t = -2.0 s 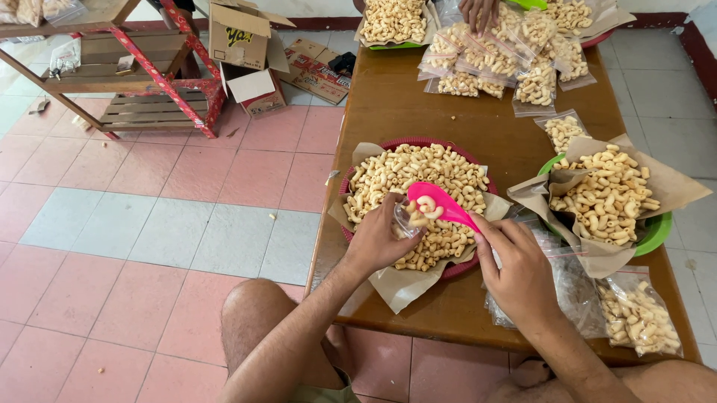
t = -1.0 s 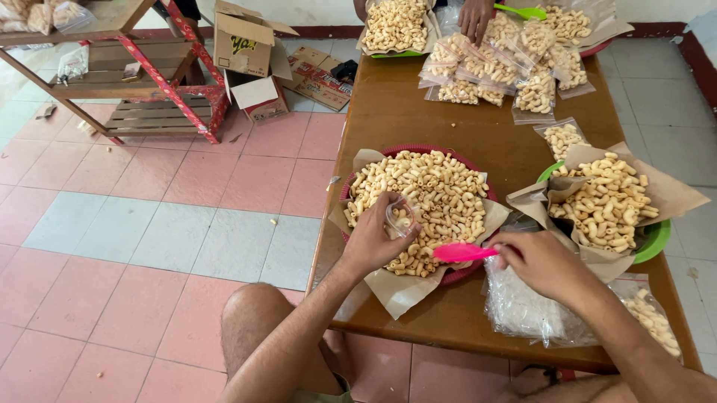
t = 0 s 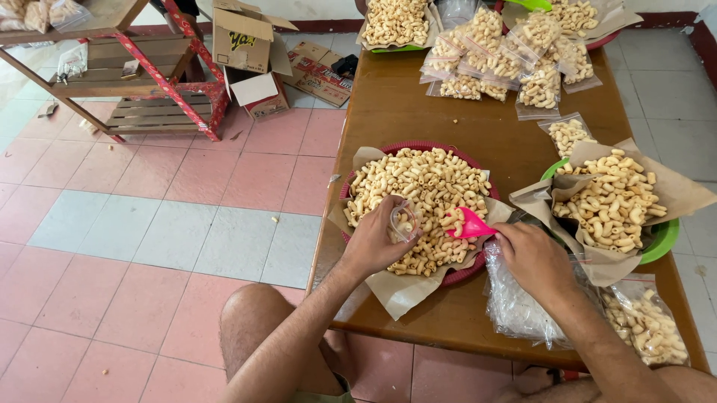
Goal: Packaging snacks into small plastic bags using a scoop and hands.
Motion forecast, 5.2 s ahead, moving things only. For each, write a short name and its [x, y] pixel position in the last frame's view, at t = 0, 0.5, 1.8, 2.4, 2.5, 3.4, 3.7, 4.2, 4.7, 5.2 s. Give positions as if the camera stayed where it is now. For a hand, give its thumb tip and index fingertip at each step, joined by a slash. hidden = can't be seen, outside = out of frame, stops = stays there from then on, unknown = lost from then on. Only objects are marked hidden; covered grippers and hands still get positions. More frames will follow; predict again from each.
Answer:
pink plastic scoop: [476, 227] [479, 206] [475, 211] [452, 262] [458, 255] [479, 206] [469, 208] [461, 210] [475, 204] [457, 264]
left hand: [419, 238]/[404, 206] [422, 244]/[407, 214] [424, 239]/[414, 214] [425, 240]/[414, 212] [424, 237]/[413, 210] [427, 245]/[413, 215] [430, 247]/[415, 217] [434, 248]/[419, 217] [431, 243]/[419, 214] [393, 216]/[404, 191]
right hand: [499, 238]/[491, 232] [512, 230]/[503, 218] [518, 237]/[505, 212] [482, 258]/[471, 261] [489, 254]/[477, 259] [511, 230]/[501, 217] [504, 237]/[495, 220] [496, 241]/[490, 222] [506, 234]/[500, 215] [482, 263]/[472, 265]

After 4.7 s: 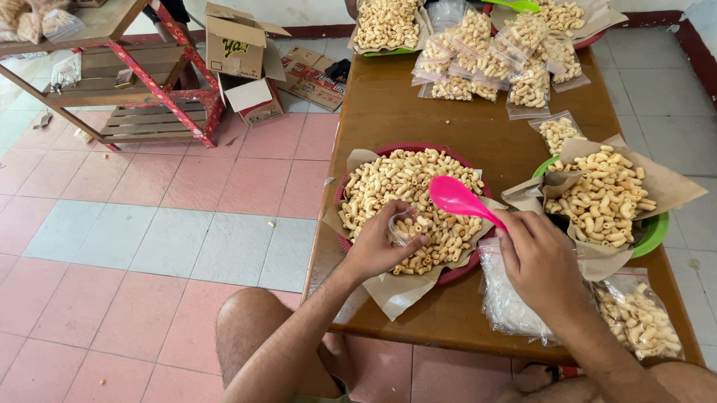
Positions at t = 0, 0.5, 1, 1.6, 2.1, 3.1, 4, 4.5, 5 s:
pink plastic scoop: [466, 201] [451, 263] [453, 250] [456, 239] [464, 234] [450, 209] [496, 218] [492, 224] [471, 208]
small clear plastic snack bag: [406, 228] [388, 235] [387, 226] [390, 224] [394, 225] [405, 231] [395, 224] [395, 225] [401, 226]
left hand: [424, 242]/[412, 213] [385, 215]/[396, 191] [415, 241]/[397, 208] [417, 231]/[409, 208] [418, 235]/[410, 212] [428, 241]/[414, 223] [417, 235]/[404, 209] [418, 235]/[406, 210] [425, 236]/[410, 216]
right hand: [497, 231]/[491, 212] [475, 261]/[466, 264] [479, 249]/[469, 249] [481, 242]/[473, 238] [496, 245]/[482, 238] [494, 246]/[479, 215] [512, 232]/[507, 222] [513, 238]/[508, 233] [514, 236]/[507, 214]

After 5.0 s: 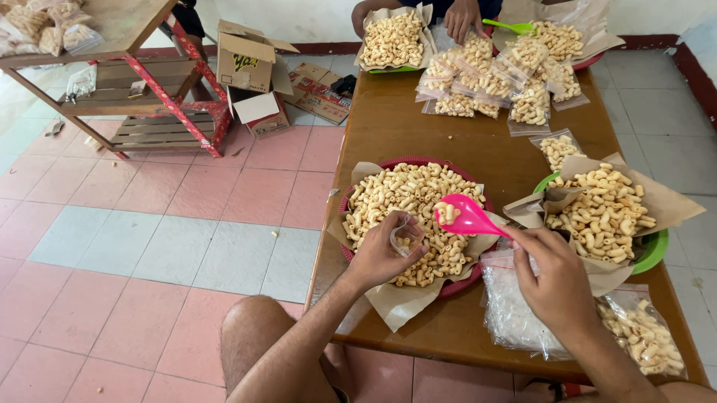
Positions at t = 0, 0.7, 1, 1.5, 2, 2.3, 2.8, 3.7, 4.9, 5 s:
pink plastic scoop: [474, 221] [449, 226] [476, 212] [477, 245] [484, 230] [464, 223] [450, 225] [465, 263] [456, 224] [449, 225]
small clear plastic snack bag: [404, 237] [409, 239] [405, 237] [401, 237] [405, 237] [408, 238] [409, 239] [384, 240] [407, 238] [408, 240]
left hand: [428, 247]/[413, 227] [430, 249]/[413, 229] [427, 245]/[414, 228] [425, 248]/[413, 223] [427, 247]/[413, 229] [428, 252]/[413, 229] [430, 253]/[412, 229] [403, 224]/[397, 205] [428, 250]/[415, 228] [429, 253]/[419, 227]
right hand: [516, 249]/[509, 227] [489, 266]/[475, 236] [514, 251]/[503, 220] [497, 263]/[491, 256] [522, 248]/[508, 231] [507, 252]/[496, 228] [493, 263]/[479, 232] [497, 263]/[484, 260] [494, 254]/[487, 229] [491, 259]/[480, 233]

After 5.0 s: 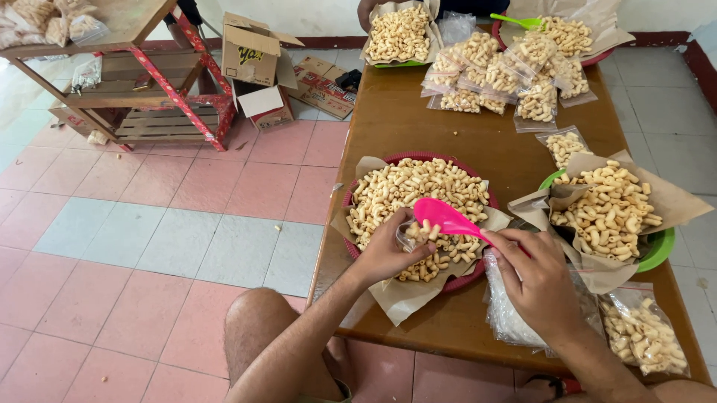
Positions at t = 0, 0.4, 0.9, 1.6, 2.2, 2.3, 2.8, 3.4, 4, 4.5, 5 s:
pink plastic scoop: [455, 221] [479, 206] [488, 235] [479, 225] [456, 220] [463, 216] [459, 276] [477, 245] [469, 217] [477, 208] [489, 236]
right hand: [496, 255]/[486, 229] [518, 242]/[516, 216] [505, 250]/[498, 244] [520, 238]/[507, 224] [498, 258]/[487, 230] [504, 255]/[496, 226] [491, 267]/[479, 267] [510, 250]/[499, 241] [521, 246]/[509, 221] [522, 244]/[508, 216] [515, 246]/[502, 239]

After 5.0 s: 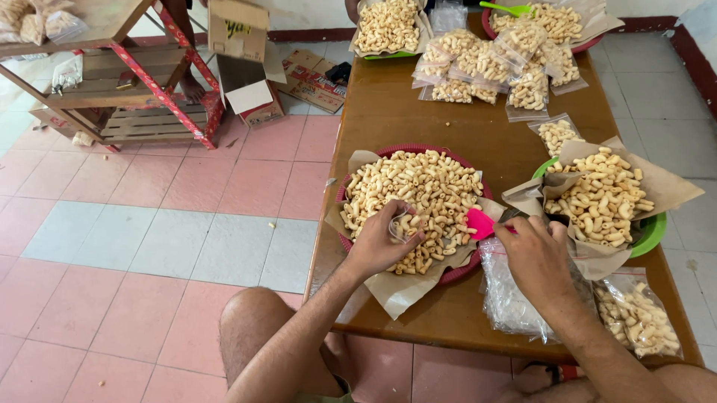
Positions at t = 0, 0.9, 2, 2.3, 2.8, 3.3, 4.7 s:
pink plastic scoop: [483, 226] [459, 208] [479, 229] [473, 237] [471, 212] [454, 214] [472, 233]
right hand: [509, 235]/[495, 229] [514, 233]/[502, 211] [515, 250]/[492, 227] [508, 241]/[490, 233] [516, 224]/[500, 213] [502, 239]/[483, 225] [507, 246]/[491, 234]

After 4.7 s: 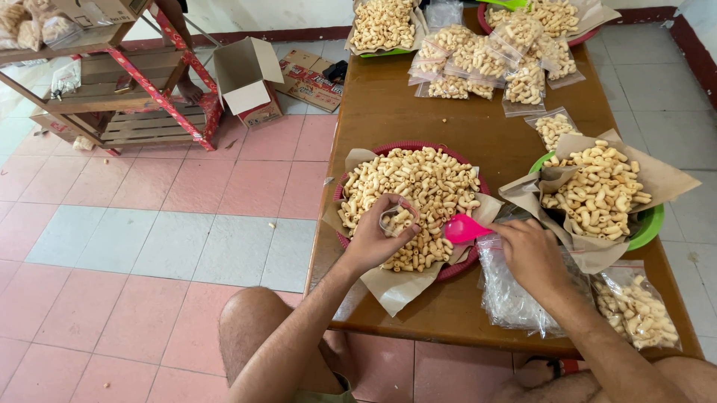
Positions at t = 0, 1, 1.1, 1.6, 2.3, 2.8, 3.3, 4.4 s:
pink plastic scoop: [469, 229] [472, 205] [470, 200] [454, 205] [443, 211] [458, 195] [464, 230] [478, 237]
small clear plastic snack bag: [397, 221] [401, 222] [401, 223] [403, 224] [404, 225] [403, 223] [392, 223] [432, 231]
left hand: [417, 228]/[407, 205] [419, 229]/[409, 210] [421, 229]/[411, 210] [421, 237]/[410, 208] [423, 238]/[412, 211] [422, 234]/[407, 207] [413, 227]/[400, 199] [428, 244]/[420, 192]
right hand: [505, 241]/[489, 230] [519, 223]/[507, 203] [520, 223]/[509, 201] [505, 229]/[485, 218] [486, 244]/[464, 231] [498, 234]/[492, 212] [497, 243]/[479, 233] [429, 263]/[441, 215]

